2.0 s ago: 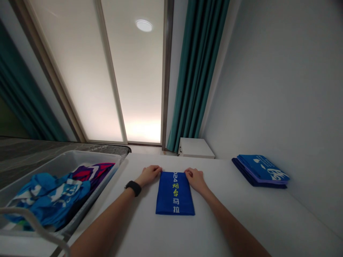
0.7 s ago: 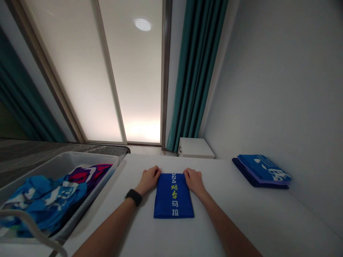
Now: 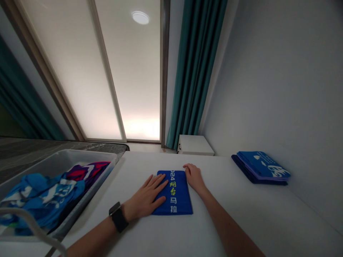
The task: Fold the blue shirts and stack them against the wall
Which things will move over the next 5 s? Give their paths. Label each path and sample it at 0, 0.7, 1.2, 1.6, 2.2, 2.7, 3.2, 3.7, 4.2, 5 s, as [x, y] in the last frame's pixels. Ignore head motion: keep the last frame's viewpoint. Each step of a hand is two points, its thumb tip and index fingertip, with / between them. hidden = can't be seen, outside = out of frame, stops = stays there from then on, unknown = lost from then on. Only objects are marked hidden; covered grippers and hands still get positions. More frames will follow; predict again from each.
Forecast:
royal blue shirt with white and yellow lettering: [173, 191] [173, 191] [171, 191] [172, 192] [207, 191] [265, 215] [271, 214] [281, 186] [268, 177] [269, 159]
left hand: [165, 199]/[170, 182] [158, 197]/[164, 181] [158, 178]/[162, 170] [179, 168]/[172, 177] [207, 169]/[200, 173] [256, 189]/[248, 190] [262, 188]/[254, 189] [270, 167]/[263, 166] [264, 160]/[259, 161] [264, 144]/[258, 146]
right hand: [188, 168]/[183, 169] [179, 173]/[180, 175] [173, 173]/[179, 176] [177, 173]/[180, 175] [215, 172]/[216, 177] [265, 187]/[261, 187] [275, 194]/[271, 197] [284, 169]/[279, 169] [279, 165]/[278, 165] [283, 160]/[278, 162]

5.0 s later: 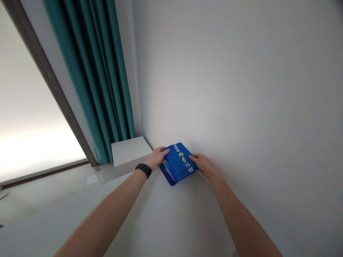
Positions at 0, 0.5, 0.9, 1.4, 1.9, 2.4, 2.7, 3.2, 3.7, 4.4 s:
left hand: [172, 149]/[171, 150] [169, 149]/[167, 148] [168, 151]/[168, 148] [167, 151]/[167, 149] [163, 151]/[165, 148] [180, 170]/[178, 167] [179, 172]/[177, 170] [171, 181]/[177, 171] [162, 164]/[165, 156] [172, 179]/[178, 167]
right hand: [188, 157]/[186, 158] [189, 160]/[187, 155] [192, 165]/[188, 161] [191, 164]/[189, 159] [191, 163]/[189, 158] [195, 175]/[192, 167] [193, 175]/[192, 164] [193, 175]/[194, 163] [192, 166]/[189, 160] [192, 166]/[192, 159]

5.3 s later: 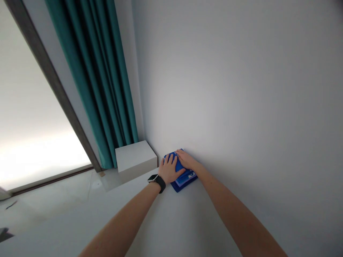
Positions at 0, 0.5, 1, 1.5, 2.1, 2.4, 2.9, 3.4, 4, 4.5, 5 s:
left hand: [184, 170]/[177, 157] [186, 172]/[175, 158] [174, 164]/[171, 156] [183, 176]/[178, 161] [176, 189]/[180, 174] [176, 191]/[183, 178] [168, 174]/[168, 161] [169, 174]/[170, 161] [173, 180]/[177, 167] [172, 182]/[179, 169] [176, 189]/[185, 177]
right hand: [178, 157]/[173, 154] [176, 159]/[173, 154] [185, 152]/[181, 149] [189, 172]/[180, 163] [196, 176]/[198, 166] [197, 178]/[197, 167] [184, 188]/[177, 177] [186, 187]/[181, 175] [185, 186]/[180, 175] [182, 182]/[179, 171] [193, 175]/[192, 164]

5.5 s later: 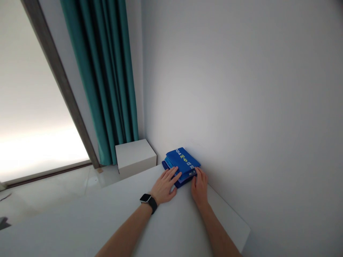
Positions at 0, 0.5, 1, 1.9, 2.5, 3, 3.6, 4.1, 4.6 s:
left hand: [173, 188]/[182, 173] [165, 195]/[167, 193] [126, 222]/[129, 222] outside outside unknown
right hand: [196, 177]/[195, 167] [180, 192]/[176, 182] [144, 221]/[134, 211] outside outside unknown

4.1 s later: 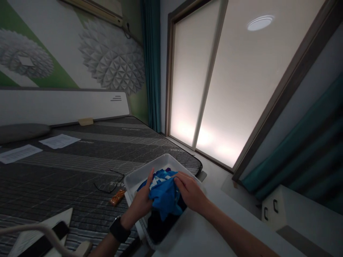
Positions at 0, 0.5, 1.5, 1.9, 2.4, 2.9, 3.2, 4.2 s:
light blue shirt with white print: [163, 192] [234, 195] outside outside outside outside outside outside
right hand: [175, 178]/[174, 187] [263, 176]/[260, 190] outside outside outside outside outside outside

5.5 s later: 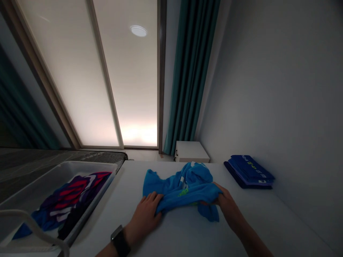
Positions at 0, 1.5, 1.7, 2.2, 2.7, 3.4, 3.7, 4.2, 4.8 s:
light blue shirt with white print: [183, 189] [174, 155] [173, 153] [171, 173] [170, 166] [169, 146] [168, 166] [170, 166] [173, 159]
left hand: [159, 210]/[164, 197] [154, 149]/[152, 154] [149, 145]/[149, 151] [147, 178]/[148, 181] [152, 175]/[154, 176] [151, 132]/[150, 136] [160, 143]/[161, 145] [161, 152]/[161, 152] [172, 168]/[174, 174]
right hand: [210, 188]/[202, 189] [193, 148]/[194, 156] [193, 147]/[196, 156] [198, 185]/[189, 178] [187, 172]/[187, 177] [187, 134]/[186, 138] [172, 158]/[171, 161] [171, 154]/[172, 156] [177, 143]/[178, 146]

